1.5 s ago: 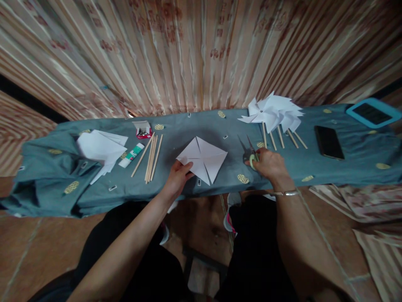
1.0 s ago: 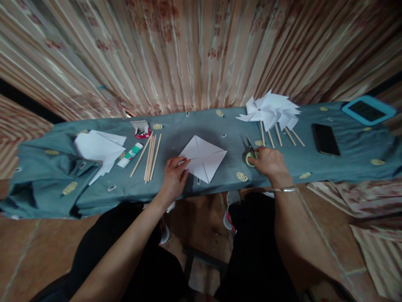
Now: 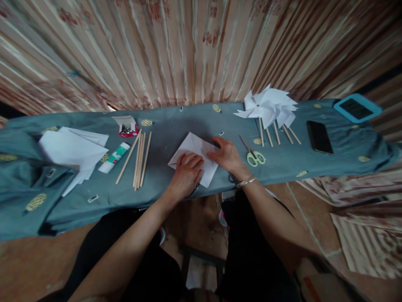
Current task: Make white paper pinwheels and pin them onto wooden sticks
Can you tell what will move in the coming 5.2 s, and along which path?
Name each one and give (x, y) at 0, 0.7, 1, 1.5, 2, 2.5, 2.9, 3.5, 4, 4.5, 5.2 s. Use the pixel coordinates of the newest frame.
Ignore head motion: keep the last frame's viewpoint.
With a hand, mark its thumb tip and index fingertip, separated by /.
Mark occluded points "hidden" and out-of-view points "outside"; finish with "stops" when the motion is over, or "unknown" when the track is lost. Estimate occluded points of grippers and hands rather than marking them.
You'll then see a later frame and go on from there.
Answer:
left hand: (203, 171)/(206, 163) (202, 171)/(205, 163) (201, 171)/(206, 163) (193, 165)/(196, 152) (189, 155)/(189, 144) (190, 157)/(189, 142) (184, 159)/(182, 143) (176, 163)/(177, 143) (170, 165)/(171, 145) (159, 163)/(167, 148) (115, 160)/(113, 147)
right hand: (208, 154)/(209, 139) (219, 151)/(219, 138) (225, 150)/(224, 137) (198, 154)/(199, 143) (196, 156)/(199, 143) (196, 157)/(199, 143) (196, 157)/(199, 143) (197, 156)/(198, 143) (196, 157)/(198, 143) (196, 156)/(198, 144) (194, 148)/(195, 139)

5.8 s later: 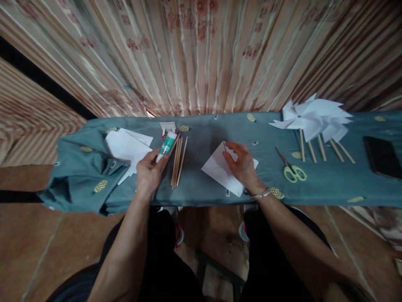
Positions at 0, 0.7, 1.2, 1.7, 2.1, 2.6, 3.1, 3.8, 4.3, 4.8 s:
green and white glue stick: (166, 147) (233, 143) (247, 145) (252, 151) (246, 153) (242, 154) (243, 154) (244, 156) (242, 157) (241, 158)
white glue stick cap: (160, 158) (214, 167) (205, 166) (198, 165) stops
left hand: (169, 156)/(167, 151) (219, 166)/(217, 162) (202, 164)/(207, 157) (235, 185)/(237, 172) (235, 187)/(236, 173) stops
right hand: (224, 152)/(222, 144) (233, 139)/(228, 141) (247, 140)/(247, 143) (246, 149)/(252, 155) (241, 150)/(247, 156) (237, 151)/(243, 155) (235, 152)/(244, 155) (236, 155)/(246, 156) unknown

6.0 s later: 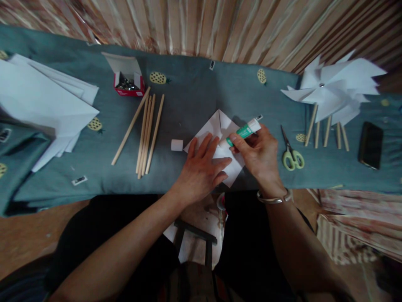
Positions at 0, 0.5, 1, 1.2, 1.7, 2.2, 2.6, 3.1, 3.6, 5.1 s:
green and white glue stick: (241, 135) (244, 135) (243, 138) (243, 139) (240, 139) (235, 138) (234, 140) (280, 130) (276, 130) (229, 148)
white glue stick cap: (177, 145) (177, 145) (177, 145) (177, 145) (177, 145) (177, 145) (177, 145) (177, 145) (176, 143) (204, 150)
left hand: (224, 176)/(231, 161) (224, 176)/(230, 162) (223, 176)/(230, 162) (224, 176)/(231, 161) (223, 175)/(231, 160) (223, 176)/(227, 163) (222, 176)/(226, 162) (224, 172)/(230, 150) (177, 149)/(181, 137) (209, 160)/(207, 142)

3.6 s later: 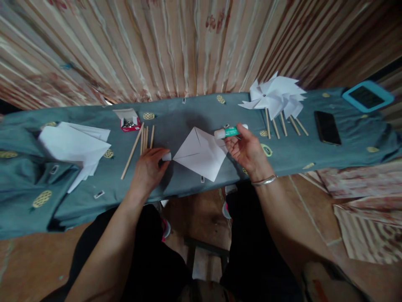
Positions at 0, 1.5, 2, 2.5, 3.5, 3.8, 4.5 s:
green and white glue stick: (231, 132) (200, 150) (196, 152) (133, 140) (121, 151) stops
white glue stick cap: (166, 156) (183, 155) (182, 156) (120, 151) (110, 161) stops
left hand: (168, 160)/(170, 152) (188, 160)/(185, 150) (186, 161)/(185, 151) (133, 149)/(127, 143) (203, 175)/(205, 169) (203, 171)/(205, 167) (199, 164)/(201, 165)
right hand: (234, 122)/(235, 130) (203, 143)/(206, 145) (197, 146)/(201, 148) (205, 143)/(205, 139) (219, 163)/(210, 161) (221, 165)/(210, 161) (210, 164)/(208, 162)

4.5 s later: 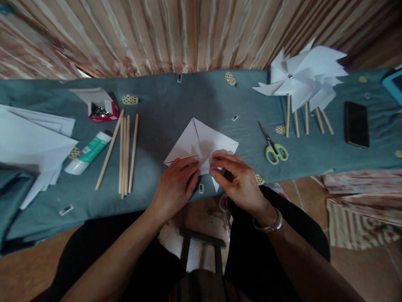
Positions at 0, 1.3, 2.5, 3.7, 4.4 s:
white slit paper square: (201, 151) (200, 148) (188, 151) (183, 153) (188, 152)
right hand: (212, 171)/(209, 169) (221, 161)/(210, 152) (216, 161)/(203, 153) (205, 160)/(199, 151) (215, 161)/(207, 155)

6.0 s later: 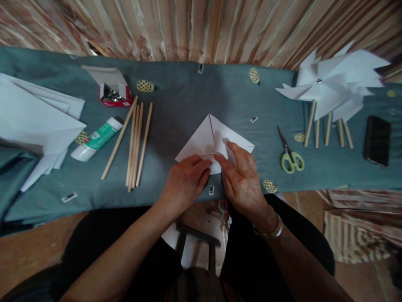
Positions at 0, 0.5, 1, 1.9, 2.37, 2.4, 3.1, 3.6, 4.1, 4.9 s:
white slit paper square: (214, 148) (214, 147) (215, 148) (215, 148) (216, 151) (216, 151) (209, 150) (208, 149) (218, 156) (218, 154)
left hand: (207, 169)/(211, 166) (215, 175)/(217, 169) (215, 173)/(216, 169) (215, 174)/(216, 169) (215, 173)/(216, 170) (215, 173)/(216, 169) (218, 184)/(219, 178) (213, 181)/(212, 182) (215, 187)/(214, 188) (219, 191)/(222, 186)
right hand: (226, 170)/(213, 154) (221, 166)/(212, 154) (228, 159)/(215, 153) (219, 166)/(209, 155) (247, 153)/(248, 130) (247, 153)/(249, 129) (243, 160)/(245, 142) (249, 160)/(248, 142) (234, 177)/(234, 150) (224, 166)/(229, 142)

